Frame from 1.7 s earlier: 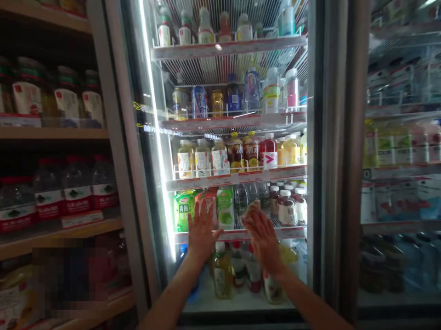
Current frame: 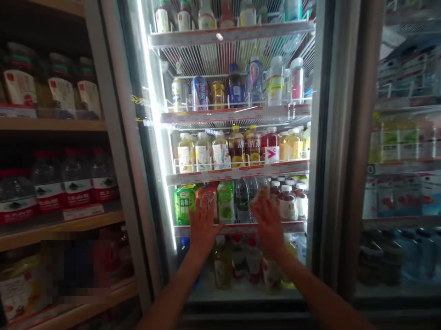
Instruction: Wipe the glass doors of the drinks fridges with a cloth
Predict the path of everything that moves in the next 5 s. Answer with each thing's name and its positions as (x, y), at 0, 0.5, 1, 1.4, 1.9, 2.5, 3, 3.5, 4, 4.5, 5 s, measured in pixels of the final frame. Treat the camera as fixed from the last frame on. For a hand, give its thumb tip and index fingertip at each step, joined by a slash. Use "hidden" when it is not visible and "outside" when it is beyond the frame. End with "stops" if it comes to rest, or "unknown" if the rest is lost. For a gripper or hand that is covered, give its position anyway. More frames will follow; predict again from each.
small beige cleaning cloth: (261, 197) (241, 216) (235, 219) (234, 222) (234, 205) (291, 156) (314, 159) (318, 156) (279, 155) (233, 199) (224, 184)
left hand: (220, 221)/(213, 199) (219, 221)/(214, 200) (217, 222)/(214, 201) (212, 225)/(207, 205) (210, 213)/(201, 192) (224, 204)/(216, 184) (224, 198)/(214, 180) (225, 198)/(215, 179) (222, 199)/(214, 180) (219, 199)/(211, 181) (226, 205)/(224, 186)
right hand: (264, 223)/(254, 212) (255, 223)/(241, 216) (247, 224)/(234, 219) (244, 225)/(230, 219) (246, 215)/(232, 208) (286, 185)/(281, 169) (305, 187)/(306, 171) (301, 182)/(301, 164) (278, 182)/(272, 166) (248, 205)/(232, 199) (233, 211)/(222, 194)

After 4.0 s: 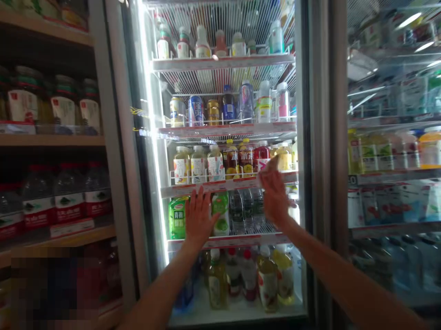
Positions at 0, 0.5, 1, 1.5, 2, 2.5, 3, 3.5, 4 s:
small beige cleaning cloth: (270, 169) (228, 211) (219, 197) (155, 195) (182, 181) (170, 182) (194, 170) (193, 163) (212, 161)
left hand: (218, 211)/(210, 192) (215, 211)/(207, 193) (221, 217)/(220, 198) (180, 199)/(175, 187) (199, 196)/(197, 183) (193, 192)/(185, 178) (209, 183)/(205, 167) (205, 177)/(202, 161) (212, 179)/(214, 163)
right hand: (270, 194)/(264, 179) (242, 217)/(227, 211) (228, 223)/(217, 206) (254, 204)/(249, 189) stops

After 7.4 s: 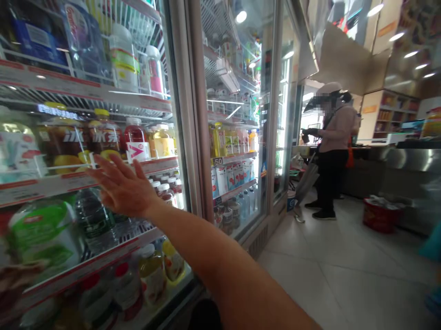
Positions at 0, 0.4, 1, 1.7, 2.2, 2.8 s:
small beige cleaning cloth: hidden hidden outside (41, 242) (55, 227) (36, 188)
right hand: (104, 193)/(91, 170) (92, 212)/(66, 196) (97, 226)/(67, 217) (133, 207)/(114, 195) (142, 211)/(118, 200) (26, 244)/outside

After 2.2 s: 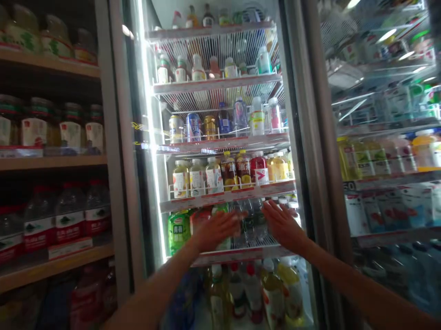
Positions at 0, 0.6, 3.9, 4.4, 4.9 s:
small beige cleaning cloth: (236, 217) (233, 194) (265, 258) (240, 254) (300, 204)
left hand: (229, 232)/(238, 225) (231, 217)/(226, 196) unknown
right hand: (275, 222)/(261, 209) (232, 223)/(226, 209) (269, 261)/(257, 254) (253, 264)/(238, 257) (299, 229)/(294, 215)

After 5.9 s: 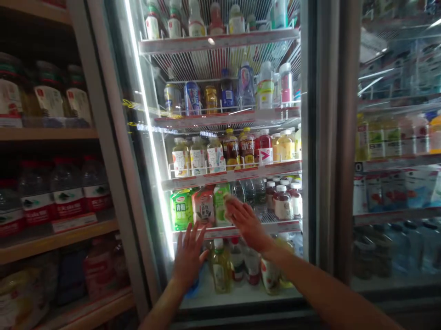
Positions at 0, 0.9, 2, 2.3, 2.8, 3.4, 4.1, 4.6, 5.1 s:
small beige cleaning cloth: (229, 202) (293, 197) (196, 182) (195, 209) (172, 166) (183, 168) hidden hidden (196, 169)
left hand: (204, 246)/(205, 229) (212, 236)/(211, 219) (172, 238)/(166, 220) (208, 231)/(201, 213) (192, 184)/(190, 173) (198, 189)/(192, 172) unknown
right hand: (238, 228)/(226, 220) (294, 212)/(287, 200) (200, 210)/(188, 200) (208, 223)/(201, 214) (273, 202)/(263, 189) (273, 205)/(263, 189) (275, 206)/(264, 195) (283, 204)/(274, 192) (278, 198)/(281, 201)

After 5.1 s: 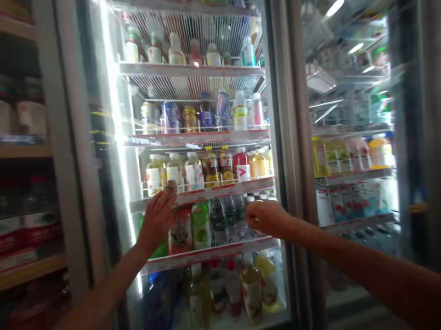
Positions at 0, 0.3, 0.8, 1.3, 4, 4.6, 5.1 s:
small beige cleaning cloth: (170, 189) (179, 192) (173, 198) (225, 198) (279, 188) (233, 258) (177, 250)
left hand: (166, 207)/(171, 193) (172, 212)/(179, 197) (180, 217)/(185, 202) (210, 203)/(220, 190) (201, 230)/(197, 210) (190, 280)/(194, 258) (138, 285)/(141, 262)
right hand: (253, 215)/(256, 219) (260, 213)/(268, 218) (264, 278)/(259, 267) (270, 199)/(263, 191) (271, 209)/(272, 192) (243, 258)/(228, 253) (186, 263)/(172, 258)

